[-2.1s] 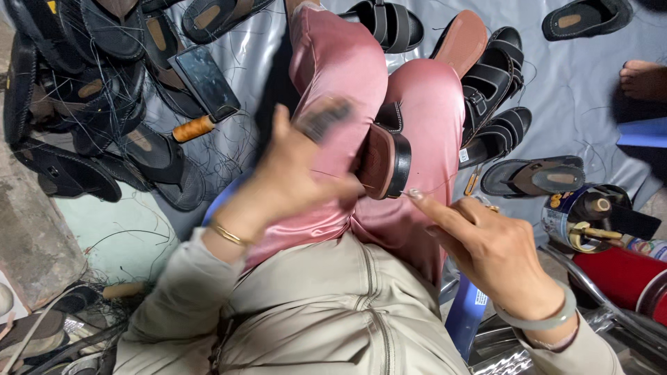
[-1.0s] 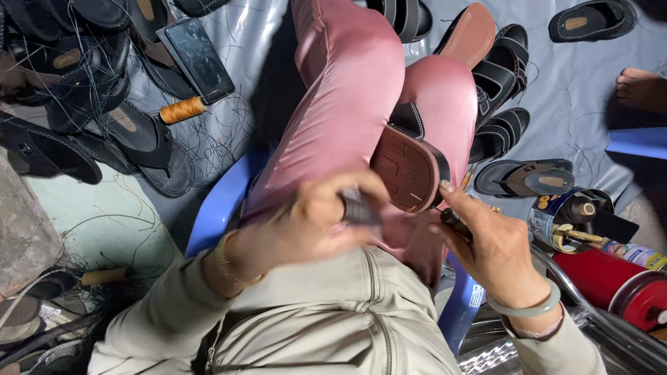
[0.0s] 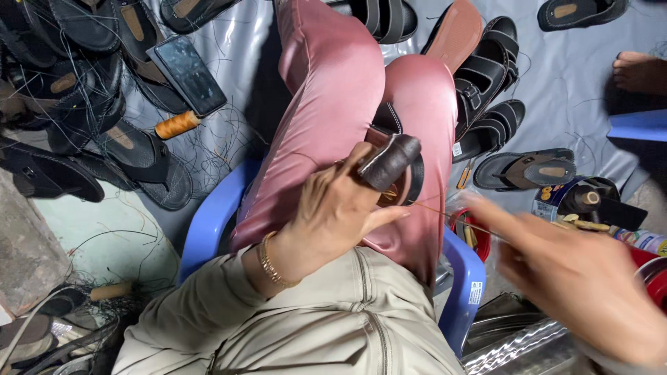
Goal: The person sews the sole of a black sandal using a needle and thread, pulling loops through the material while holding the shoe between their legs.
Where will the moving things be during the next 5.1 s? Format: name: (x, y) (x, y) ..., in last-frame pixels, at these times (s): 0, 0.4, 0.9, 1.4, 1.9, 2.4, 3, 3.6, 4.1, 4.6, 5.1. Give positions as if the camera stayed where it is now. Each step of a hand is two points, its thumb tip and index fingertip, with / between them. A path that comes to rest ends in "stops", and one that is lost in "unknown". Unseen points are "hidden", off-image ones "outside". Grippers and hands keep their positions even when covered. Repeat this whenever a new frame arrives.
black sandal with brown sole: (399, 146) (386, 156) (386, 156) (386, 156) (388, 160) (390, 164) (382, 154) (389, 147) (391, 158) (378, 159) (378, 159)
sewing awl: (500, 237) (469, 213) (534, 253) (552, 238) (436, 210) (425, 206) (421, 200) (532, 246) (451, 226) (613, 295) (487, 261)
orange sewing thread: (432, 209) (418, 215) (424, 225) (418, 198) (364, 185) (365, 183) (366, 181) (433, 211) (400, 206) (418, 221) (336, 183)
left hand: (409, 215)/(388, 158) (347, 244)/(321, 212) (353, 183)/(356, 206) outside/(297, 16) (382, 211)/(386, 129) (392, 216)/(401, 142) (356, 192)/(365, 180) (404, 214)/(395, 178) (375, 211)/(394, 139) (334, 240)/(329, 199) (267, 7)/(297, 14)
right hand: (498, 252)/(469, 198) (463, 224)/(457, 232) (499, 258)/(516, 265) (526, 223)/(528, 231) (437, 222)/(412, 196) (413, 220)/(422, 204) (415, 212)/(415, 180) (508, 260)/(509, 210) (425, 224)/(420, 220) (591, 312)/(605, 279) (498, 240)/(480, 260)

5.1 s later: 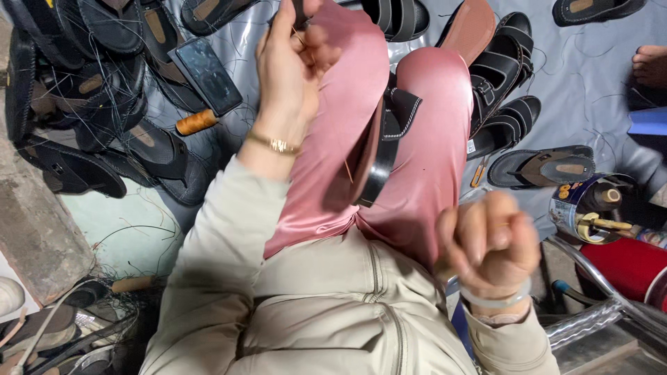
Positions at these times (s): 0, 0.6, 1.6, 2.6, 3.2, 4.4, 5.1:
black sandal with brown sole: (382, 144) (382, 144) (397, 146) (399, 138) (401, 134) (408, 155) (395, 138)
sewing awl: (496, 242) (444, 229) (421, 214) (482, 230) (526, 237) (406, 253) (503, 277)
orange sewing thread: (348, 170) (394, 210) hidden (425, 209) (461, 209) (396, 240) (354, 194)
left hand: (284, 4)/(312, 12) (344, 177)/(336, 116) (387, 222)/(399, 161) (409, 222)/(395, 165) (431, 218)/(423, 170) (375, 206)/(385, 181) (293, 24)/(320, 25)
right hand: (506, 220)/(489, 243) (431, 242)/(418, 215) (409, 220)/(418, 210) (485, 239)/(452, 197) (516, 248)/(501, 241) (398, 256)/(398, 243) (472, 279)/(474, 280)

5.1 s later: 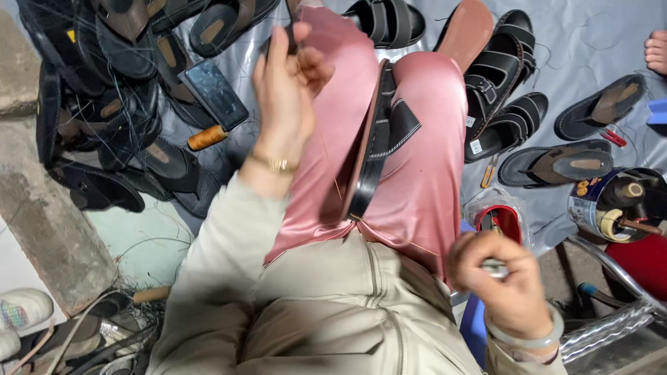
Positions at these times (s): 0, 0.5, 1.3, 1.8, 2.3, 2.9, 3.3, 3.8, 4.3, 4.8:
black sandal with brown sole: (377, 138) (377, 138) (390, 133) (388, 139) (384, 137) (387, 137) (396, 132) (391, 123) stops
sewing awl: (493, 268) (464, 241) (410, 222) (425, 224) (408, 224) (446, 228) (404, 235) (430, 240) (469, 236) (417, 228)
orange sewing thread: (342, 193) (402, 214) (432, 172) (360, 222) (359, 212) (399, 223) (384, 225) (382, 230) (405, 222) (382, 213)
left hand: (276, 35)/(304, 35) (243, 107)/(234, 97) (379, 231)/(388, 163) (345, 279)/(351, 269) (374, 220)/(361, 193) (361, 269)/(330, 228) (354, 196)/(386, 177) (330, 255)/(340, 258) (268, 30)/(290, 38) (360, 226)/(361, 148)
right hand: (461, 270)/(465, 272) (451, 243)/(443, 213) (399, 231)/(400, 216) (412, 232)/(420, 215) (400, 233)/(387, 209) (432, 230)/(433, 234) (385, 239)/(387, 237) (417, 237)/(419, 220) (460, 225)/(462, 244) (412, 239)/(395, 211)

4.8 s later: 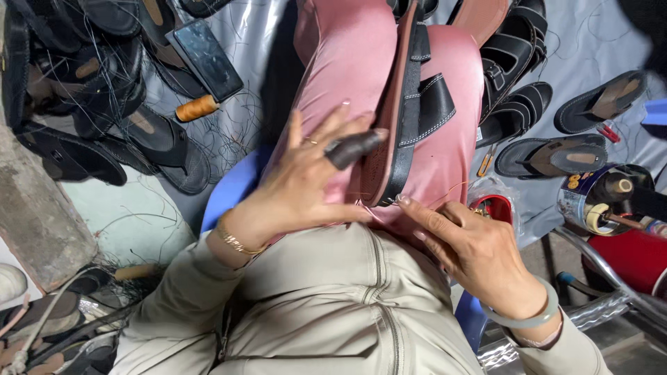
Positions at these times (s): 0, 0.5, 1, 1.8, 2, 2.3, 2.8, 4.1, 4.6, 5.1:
sewing awl: (429, 220) (410, 211) (441, 214) (518, 259) (489, 239) (432, 231) (419, 222) (469, 231) (426, 214) (429, 215)
orange sewing thread: (392, 202) (392, 202) (390, 210) (443, 221) (412, 207) (387, 208) (357, 214) (408, 205) (361, 186) (370, 192)
left hand: (369, 215)/(377, 131) (376, 214)/(395, 143) (365, 266)/(373, 248) (397, 207)/(378, 184) (342, 251)/(361, 243) (341, 225)/(307, 217) (338, 247)/(305, 255) (252, 69)/(237, 59) (379, 211)/(390, 139) (361, 205)/(361, 173)
right hand: (422, 230)/(408, 201) (406, 223)/(405, 202) (430, 223)/(424, 192) (502, 265)/(489, 244) (460, 236)/(454, 243) (407, 222)/(400, 216) (404, 219)/(413, 212) (451, 235)/(444, 205) (419, 229)/(406, 197) (416, 229)/(423, 213)

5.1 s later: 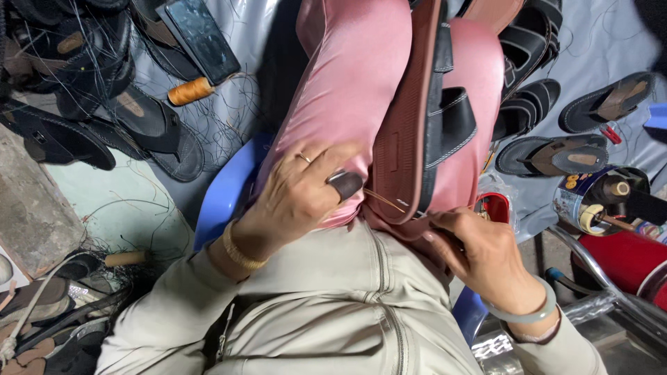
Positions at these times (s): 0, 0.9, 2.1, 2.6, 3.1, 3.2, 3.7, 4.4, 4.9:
sewing awl: (440, 223) (472, 246) (527, 267) (482, 239) (434, 223) (429, 222) (435, 216) (466, 231) (462, 226)
orange sewing thread: (381, 199) (420, 217) (448, 244) (433, 208) (463, 196) (463, 196) (393, 208) (414, 207) (407, 211)
left hand: (369, 209)/(372, 178) (406, 226)/(393, 174) (340, 9)/(351, 9) (255, 49)/(247, 54) (391, 228)/(404, 138) (391, 226)/(402, 137) (373, 218)/(361, 211) (404, 224)/(401, 164) (373, 241)/(366, 232)
right hand: (425, 236)/(433, 221) (467, 261)/(446, 210) (505, 266)/(493, 271) (464, 237)/(459, 203) (425, 239)/(415, 201) (411, 243)/(411, 198) (418, 227)/(423, 188) (460, 242)/(438, 186) (441, 222)/(439, 221)

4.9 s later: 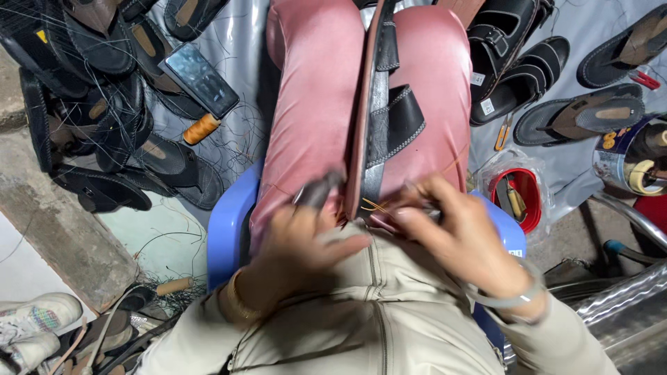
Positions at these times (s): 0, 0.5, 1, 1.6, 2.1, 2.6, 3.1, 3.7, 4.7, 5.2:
black sandal with brown sole: (380, 112) (384, 137) (360, 123) (360, 123) (360, 123) (364, 124) (374, 123) (381, 125) (375, 127) (364, 124)
sewing awl: (429, 213) (407, 261) (444, 240) (419, 243) (390, 225) (369, 218) (383, 217) (401, 225) (396, 217) (442, 209)
orange sewing thread: (375, 206) (358, 234) (360, 234) (358, 216) (351, 219) (351, 219) (325, 223) (352, 205) (358, 215) (358, 216)
left hand: (356, 241)/(346, 232) (357, 241)/(337, 216) (334, 254)/(320, 206) (208, 19)/(230, 33) (311, 193)/(300, 126) (339, 229)/(343, 146) (316, 270)/(330, 245) (371, 227)/(340, 176) (357, 232)/(326, 226) (308, 149)/(321, 149)
right hand: (407, 212)/(408, 211) (363, 256)/(367, 257) (408, 262)/(415, 259) (392, 246)/(398, 250) (387, 239)/(369, 206) (379, 225)/(361, 209) (374, 229)/(392, 213) (415, 240)/(385, 196) (370, 228)/(370, 225) (424, 224)/(429, 224)

